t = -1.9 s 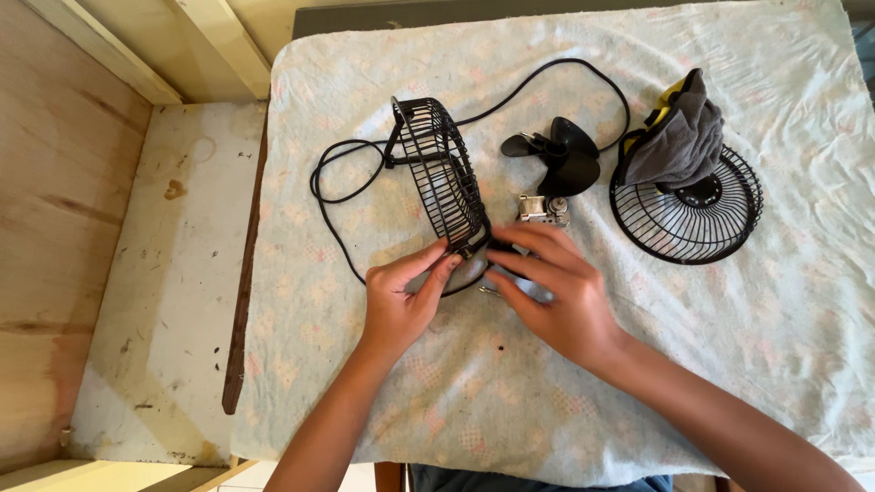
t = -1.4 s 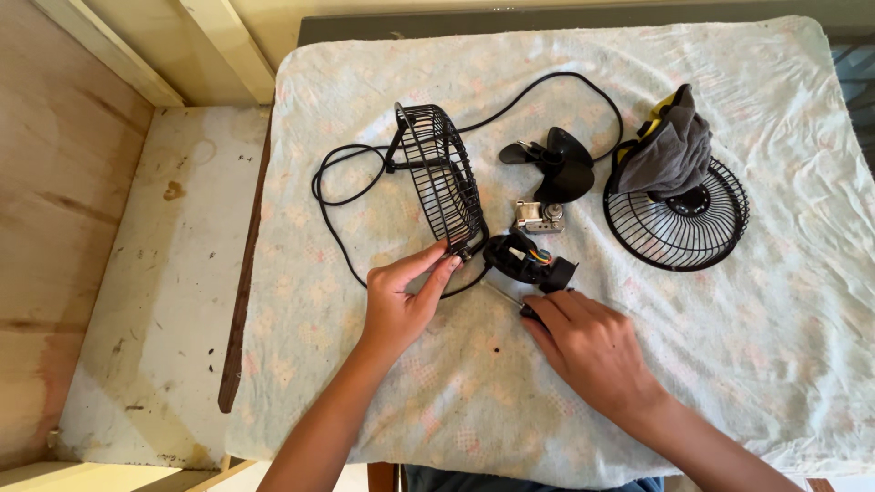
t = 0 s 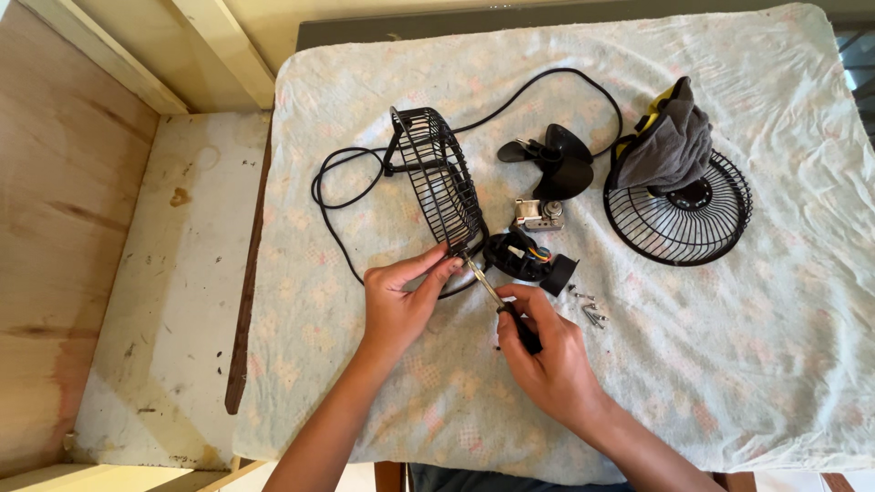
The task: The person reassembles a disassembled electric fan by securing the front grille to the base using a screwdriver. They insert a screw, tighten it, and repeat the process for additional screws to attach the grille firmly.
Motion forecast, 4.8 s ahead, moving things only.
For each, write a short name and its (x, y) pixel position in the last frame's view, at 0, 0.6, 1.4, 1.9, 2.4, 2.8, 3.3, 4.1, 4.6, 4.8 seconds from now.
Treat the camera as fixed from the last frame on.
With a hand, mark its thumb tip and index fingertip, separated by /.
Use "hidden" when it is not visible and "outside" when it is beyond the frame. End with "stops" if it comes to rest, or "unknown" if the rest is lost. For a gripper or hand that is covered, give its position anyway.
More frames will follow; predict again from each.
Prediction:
black wire fan grille with stand: (435, 180) (434, 179) (405, 177) (396, 179) stops
black-handled screwdriver: (507, 309) (506, 310) (498, 288) (496, 287) (497, 279) (491, 272) (493, 285) (498, 279) stops
small metal screw: (462, 254) (462, 253) (447, 243) stops
left hand: (449, 264)/(447, 246) (449, 262)/(446, 245) (435, 254)/(427, 236) (431, 252)/(421, 232) stops
right hand: (503, 321)/(504, 295) (497, 322)/(507, 288) (500, 288)/(480, 293) (491, 270)/(467, 300) (496, 288)/(488, 261) (491, 287)/(485, 257) (498, 270)/(471, 277) (494, 288)/(494, 267) (488, 286)/(488, 259) (494, 278)/(480, 270)

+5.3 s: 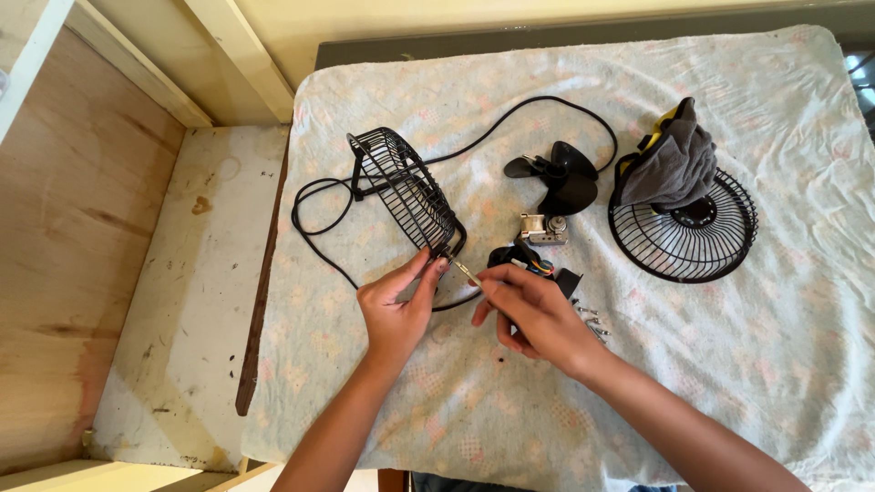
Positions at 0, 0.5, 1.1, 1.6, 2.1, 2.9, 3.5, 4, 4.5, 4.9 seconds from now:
right hand: (493, 284)/(474, 286) (496, 303)/(484, 271) (483, 303)/(478, 271) (484, 296)/(476, 270) (481, 295)/(474, 264) (471, 299)/(467, 267) (487, 300)/(481, 265) (499, 276)/(468, 285) (477, 321)/(477, 268) (503, 306)/(483, 273)

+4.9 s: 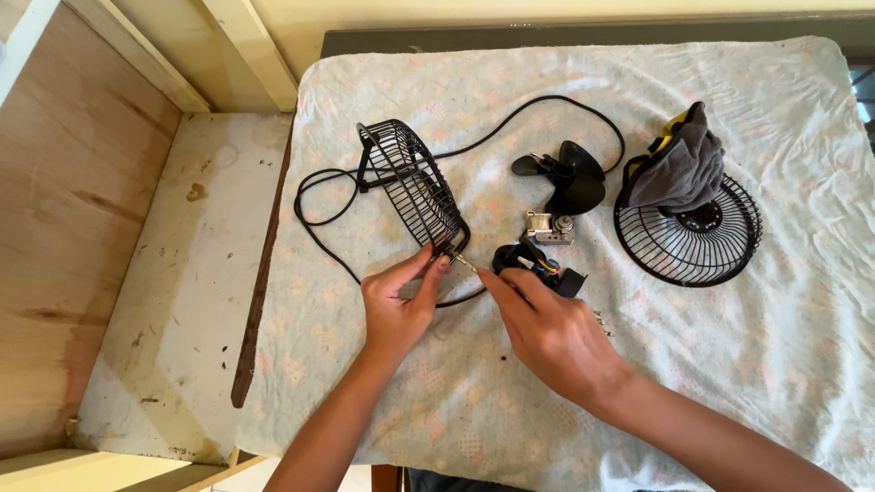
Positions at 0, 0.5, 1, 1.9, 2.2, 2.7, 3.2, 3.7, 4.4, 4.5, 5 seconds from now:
black wire fan grille with stand: (412, 184) (410, 185) (411, 185) (414, 182) (411, 183) (411, 183) (411, 186) (414, 189) (416, 186) (416, 189) (407, 207)
black-handled screwdriver: (494, 286) (498, 292) (498, 294) (500, 292) (497, 292) (504, 289) (485, 260) (484, 263) (511, 233) (506, 241) (501, 246)
small metal screw: (454, 253) (452, 254) (452, 253) (452, 252) (450, 253) (447, 254) (448, 257) (450, 262) (477, 233) (472, 237) (467, 242)
left hand: (441, 262)/(436, 241) (441, 262)/(437, 239) (442, 262)/(437, 239) (443, 259)/(437, 234) (440, 258)/(434, 233) (441, 260)/(434, 236) (438, 263)/(433, 239) (440, 264)/(437, 243) (439, 268)/(442, 245) (441, 271)/(444, 246) (428, 281)/(425, 263)
right hand: (507, 303)/(489, 270) (501, 288)/(480, 275) (483, 308)/(490, 269) (488, 299)/(487, 275) (488, 301)/(485, 274) (488, 292)/(486, 278) (456, 263)/(451, 251) (459, 270)/(464, 266) (491, 239)/(485, 225) (484, 248)/(481, 236) (478, 252)/(466, 232)

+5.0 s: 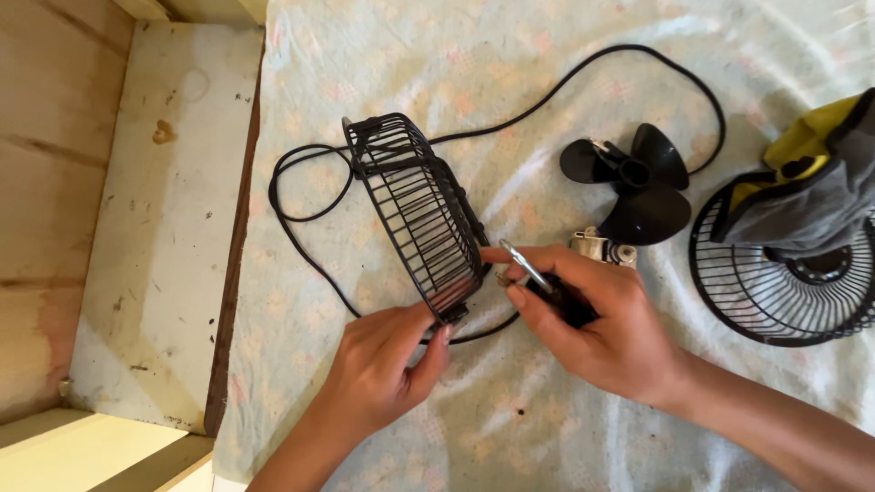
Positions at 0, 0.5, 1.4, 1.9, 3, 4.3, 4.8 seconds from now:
black wire fan grille with stand: (416, 216) (418, 226) (415, 235) (416, 237) (416, 229) stops
black-handled screwdriver: (554, 290) (545, 307) (537, 328) (535, 332) (518, 350) (503, 350) (513, 344)
small metal screw: (503, 279) (496, 298) (487, 313) (486, 317) (455, 334) (445, 332) (453, 334)
left hand: (446, 327)/(441, 306) (445, 332)/(435, 317) (444, 346)/(435, 322) (449, 347)/(435, 323) (440, 339)/(432, 314) (437, 338)/(434, 314) (442, 340)/(436, 320)
right hand: (518, 297)/(503, 262) (508, 312)/(493, 263) (500, 322)/(499, 299) (499, 329)/(501, 304) (487, 349)/(485, 328) (474, 342)/(477, 326) (469, 341)/(487, 325)

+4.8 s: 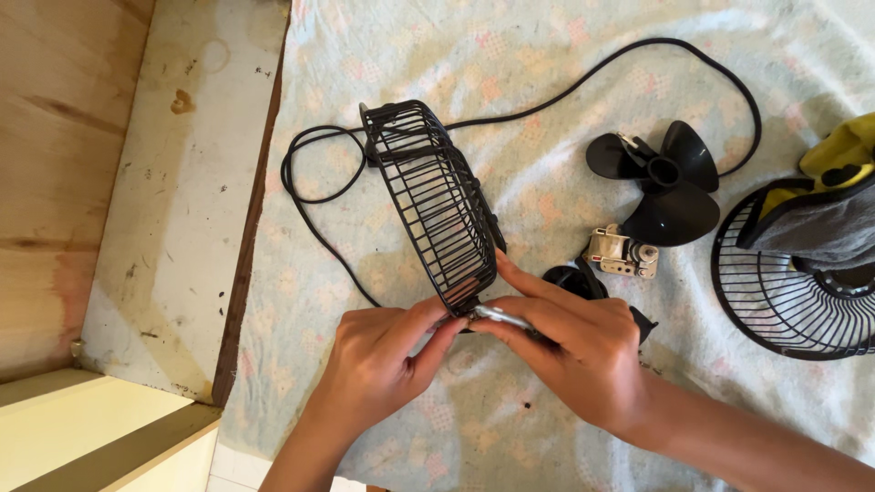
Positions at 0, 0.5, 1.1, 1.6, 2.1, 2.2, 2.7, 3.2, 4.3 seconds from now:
black-handled screwdriver: (533, 329) (538, 325) (557, 325) (542, 375) (542, 372) (543, 372) (544, 373) (536, 370) (597, 358)
small metal screw: (470, 316) (473, 313) (473, 311) (477, 312) (480, 311) (480, 311) (483, 312) (481, 313) (530, 303)
left hand: (458, 322)/(454, 301) (465, 323)/(453, 302) (460, 323)/(444, 314) (460, 321)/(450, 307) (463, 320)/(452, 309) (464, 321)/(454, 309) (464, 322)/(451, 310) (466, 320)/(449, 309) (517, 311)/(498, 299)
right hand: (487, 324)/(507, 308) (493, 323)/(511, 304) (518, 343)/(529, 285) (527, 381)/(518, 330) (526, 378)/(519, 331) (525, 375)/(518, 329) (526, 376)/(522, 330) (526, 383)/(518, 339) (594, 374)/(599, 342)

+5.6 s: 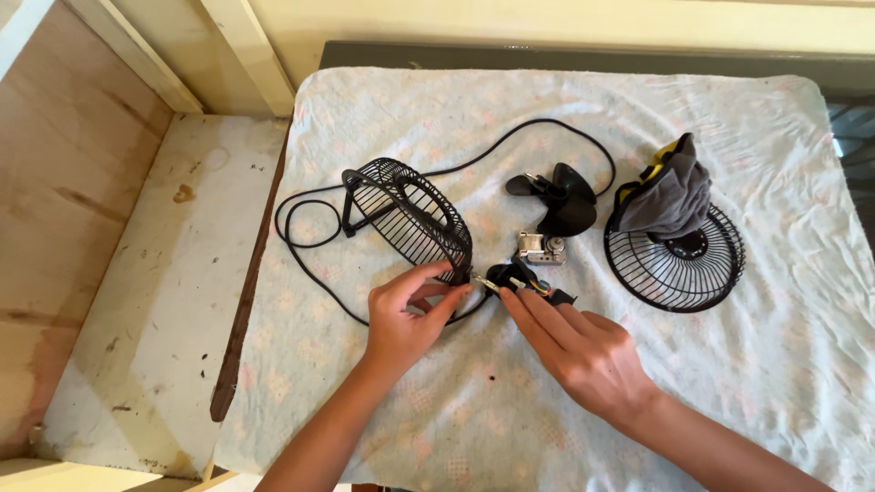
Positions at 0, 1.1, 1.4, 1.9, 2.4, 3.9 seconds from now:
right hand: (553, 334)/(514, 289) (496, 326)/(494, 288) (516, 327)/(500, 292) (513, 331)/(500, 289) (521, 304)/(489, 298) (506, 309)/(486, 296)

